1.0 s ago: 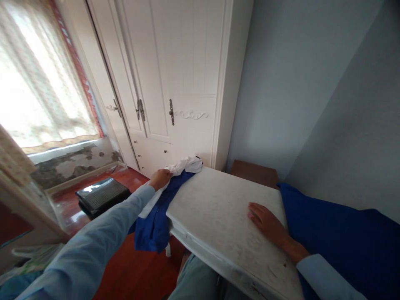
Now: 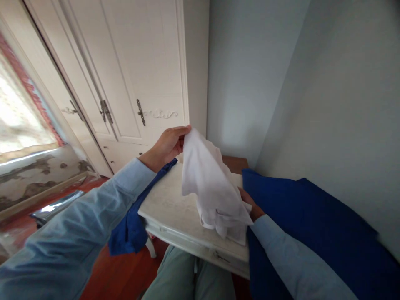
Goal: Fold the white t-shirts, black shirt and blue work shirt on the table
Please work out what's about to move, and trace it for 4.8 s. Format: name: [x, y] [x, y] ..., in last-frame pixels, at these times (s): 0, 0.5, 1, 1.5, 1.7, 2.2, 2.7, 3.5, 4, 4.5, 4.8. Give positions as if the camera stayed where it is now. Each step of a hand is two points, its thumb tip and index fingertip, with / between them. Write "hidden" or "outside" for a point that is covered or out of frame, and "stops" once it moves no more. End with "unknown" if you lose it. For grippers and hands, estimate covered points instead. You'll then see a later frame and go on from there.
white t-shirt with CHINA print: [214, 185] [198, 225] [200, 223] [198, 219] [201, 223] [206, 226] [211, 224] [172, 223] [131, 258] outside [184, 229]
left hand: [193, 126]/[190, 131] [169, 223]/[161, 236] [190, 202]/[192, 192] [184, 177]/[181, 171] [208, 179]/[206, 170] [212, 197]/[214, 189] [212, 206]/[215, 200] [155, 151]/[156, 156] [126, 169]/[122, 158] [80, 124]/[95, 138] [179, 132]/[178, 135]
right hand: [228, 187]/[223, 192] [236, 203]/[237, 204] [228, 203]/[228, 204] [230, 188]/[235, 192] [227, 194]/[222, 198] [222, 198]/[221, 199] [242, 187]/[236, 181] [239, 167]/[234, 169] [322, 124]/[323, 116] [360, 243]/[344, 190] [279, 185]/[289, 177]

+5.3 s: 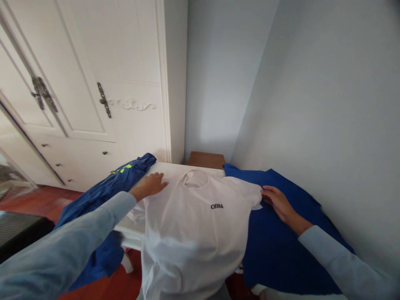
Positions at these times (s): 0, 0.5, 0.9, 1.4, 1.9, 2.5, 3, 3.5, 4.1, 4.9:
white t-shirt with CHINA print: [195, 232] [191, 235] [190, 218] [193, 223] [194, 221] [193, 224] [193, 222] [192, 220] [192, 218] [187, 220]
left hand: [166, 183]/[163, 179] [142, 188]/[141, 189] [142, 162]/[137, 163] [136, 180]/[133, 177] [129, 171]/[128, 176] [166, 183]/[166, 175] [179, 184]/[176, 175] [175, 176]/[173, 174] [165, 173]/[166, 175] [169, 178]/[166, 174]
right hand: [259, 191]/[262, 188] [252, 187]/[260, 188] [262, 176]/[267, 176] [260, 191]/[265, 196] [264, 197]/[270, 198] [266, 189]/[267, 183] [254, 182]/[251, 182] [213, 182]/[208, 182] [215, 175]/[213, 176] [201, 178]/[201, 174]

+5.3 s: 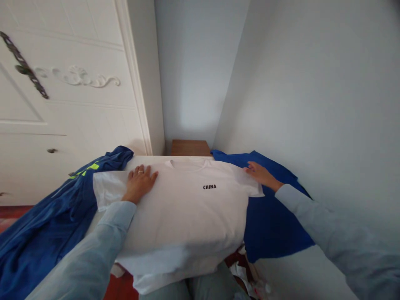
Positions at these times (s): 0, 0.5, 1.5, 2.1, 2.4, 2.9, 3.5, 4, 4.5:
white t-shirt with CHINA print: [186, 212] [186, 215] [184, 216] [185, 217] [186, 217] stops
right hand: [244, 169]/[244, 165] [255, 187]/[260, 188] [266, 183]/[271, 188] [268, 185]/[271, 181] [260, 222]/[255, 219] [229, 262]/[227, 252] [242, 283]/[241, 286] [228, 264]/[225, 260] [228, 260]/[225, 248]

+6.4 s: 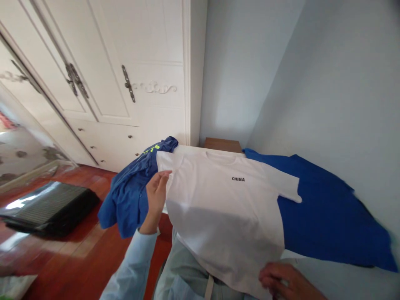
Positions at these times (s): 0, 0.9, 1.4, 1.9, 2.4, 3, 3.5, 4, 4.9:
white t-shirt with CHINA print: [222, 208] [214, 204] [211, 208] [211, 207] [217, 201] [216, 198] [217, 197] [218, 197] [222, 200]
left hand: [166, 173]/[170, 172] [176, 236]/[180, 240] [163, 270]/[160, 275] [152, 279]/[155, 268] [188, 184]/[192, 179] [189, 185]/[190, 175] [189, 185]/[190, 175] [189, 184]/[190, 174] [190, 181]/[189, 175]

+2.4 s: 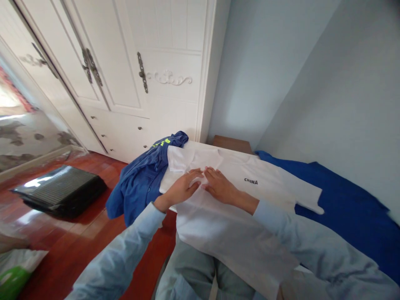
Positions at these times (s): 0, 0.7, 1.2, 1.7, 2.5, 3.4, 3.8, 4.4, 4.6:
left hand: [200, 183]/[204, 178] [199, 184]/[200, 173] [199, 183]/[200, 173] [199, 183]/[200, 172] [202, 180]/[199, 173] [247, 268]/[244, 269] [240, 263]/[244, 264] [219, 249]/[222, 246] [220, 250]/[222, 248]
right hand: [202, 186]/[202, 173] [277, 258]/[269, 228] [283, 257]/[284, 259] [297, 265]/[291, 271] [331, 281]/outside [254, 266]/[251, 285] unknown

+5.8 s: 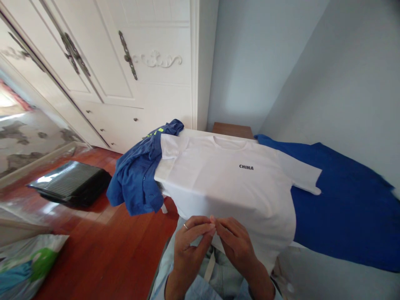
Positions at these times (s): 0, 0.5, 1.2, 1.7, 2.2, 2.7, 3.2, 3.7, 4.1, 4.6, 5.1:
left hand: [212, 229]/[216, 227] [212, 229]/[215, 225] [209, 221]/[210, 225] [175, 162]/[173, 159] [251, 176]/[250, 163] [267, 181]/[271, 170] [271, 181]/[281, 178] [265, 173]/[264, 174] [270, 170]/[264, 174] [268, 177]/[262, 177] [261, 173]/[254, 173]
right hand: [218, 231]/[208, 217] [217, 234]/[207, 224] [231, 231]/[222, 222] [307, 223]/[299, 220] [315, 176]/[317, 172] [309, 163]/[308, 164] [278, 145]/[278, 141] [273, 170]/[268, 169] [264, 155]/[258, 153] [264, 154]/[259, 151] [249, 146]/[243, 146]

